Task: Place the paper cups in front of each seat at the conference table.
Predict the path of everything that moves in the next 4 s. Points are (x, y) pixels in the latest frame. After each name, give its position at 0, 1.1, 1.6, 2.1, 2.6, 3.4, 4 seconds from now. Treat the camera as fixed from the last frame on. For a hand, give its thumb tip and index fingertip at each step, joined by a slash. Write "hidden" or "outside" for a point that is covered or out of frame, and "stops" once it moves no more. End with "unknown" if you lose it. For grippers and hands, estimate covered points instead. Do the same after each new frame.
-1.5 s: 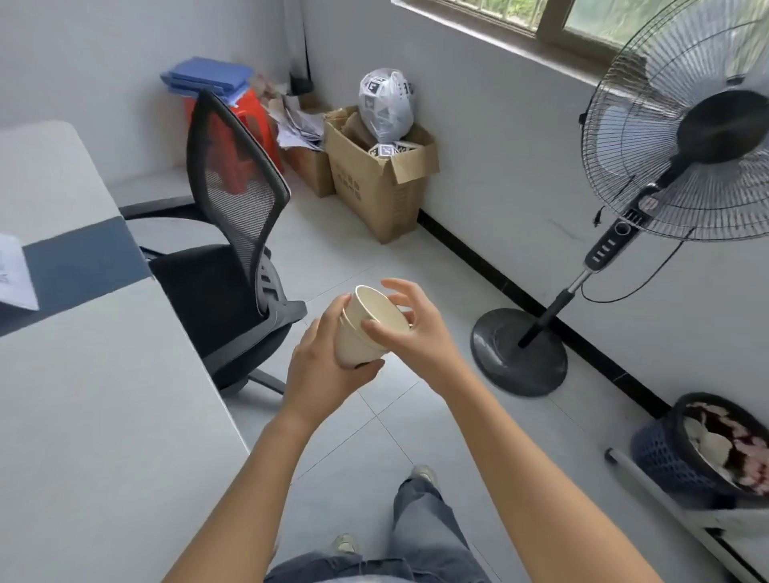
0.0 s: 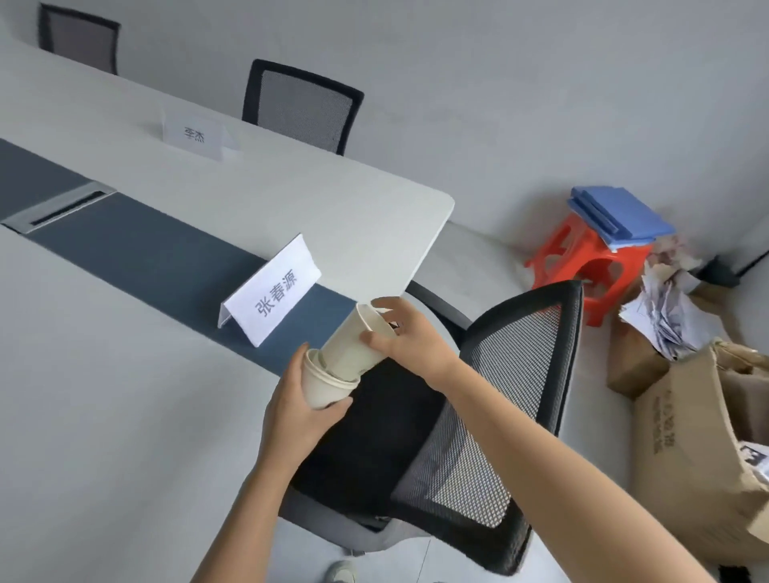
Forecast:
white paper cup: (357, 341) (365, 278) (365, 278) (365, 278) hidden hidden hidden
white paper cup: hidden (416, 342) (611, 330) (713, 257) (646, 197) (545, 120) (481, 97)
white paper cup: (324, 382) (395, 364) (581, 345) (705, 263) (639, 202) (540, 126) (475, 112)
left hand: (353, 399)/(312, 345) (429, 361)/(365, 331) (610, 357)/(562, 295) (740, 277)/(693, 240) (659, 214)/(635, 186) (554, 130)/(539, 117) (483, 119)/(472, 101)
right hand: (359, 330)/(369, 300) (407, 349)/(376, 317) (627, 345)/(599, 309) (731, 254)/(718, 240) (648, 193)/(651, 185) (541, 122)/(542, 112) (473, 106)/(469, 99)

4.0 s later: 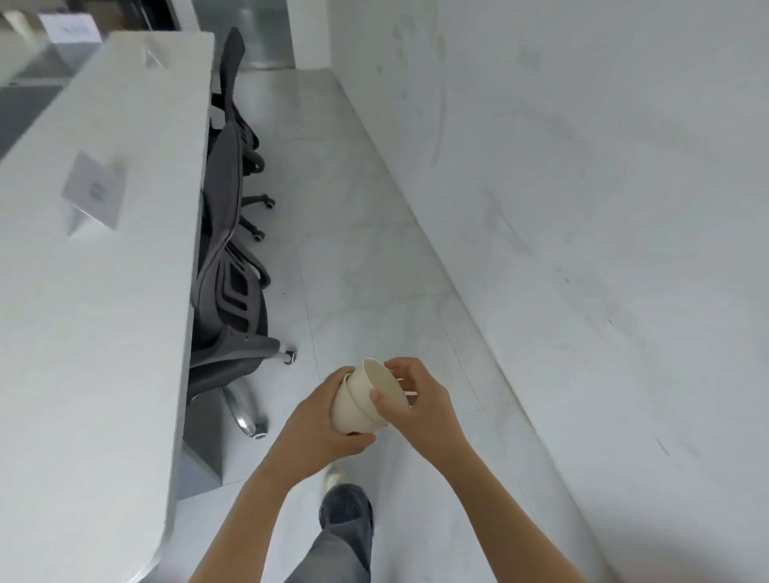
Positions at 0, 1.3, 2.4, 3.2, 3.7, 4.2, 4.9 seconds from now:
white paper cup: (376, 389) (269, 59) (154, 125) (182, 73) hidden hidden hidden
white paper cup: (356, 408) (196, 120) (118, 174) (223, 57) (225, 44) (226, 21) (201, 26)
left hand: (377, 435)/(367, 375) (218, 120)/(180, 114) (141, 171)/(93, 175) (238, 51)/(213, 47) (238, 41)/(217, 33) (201, 55)/(185, 53) (200, 75)/(182, 75)
right hand: (367, 389)/(381, 362) (271, 76)/(271, 72) (151, 148)/(139, 136) (225, 54)/(220, 55) (233, 41)/(229, 43) (235, 17)/(232, 14) (209, 23)/(206, 22)

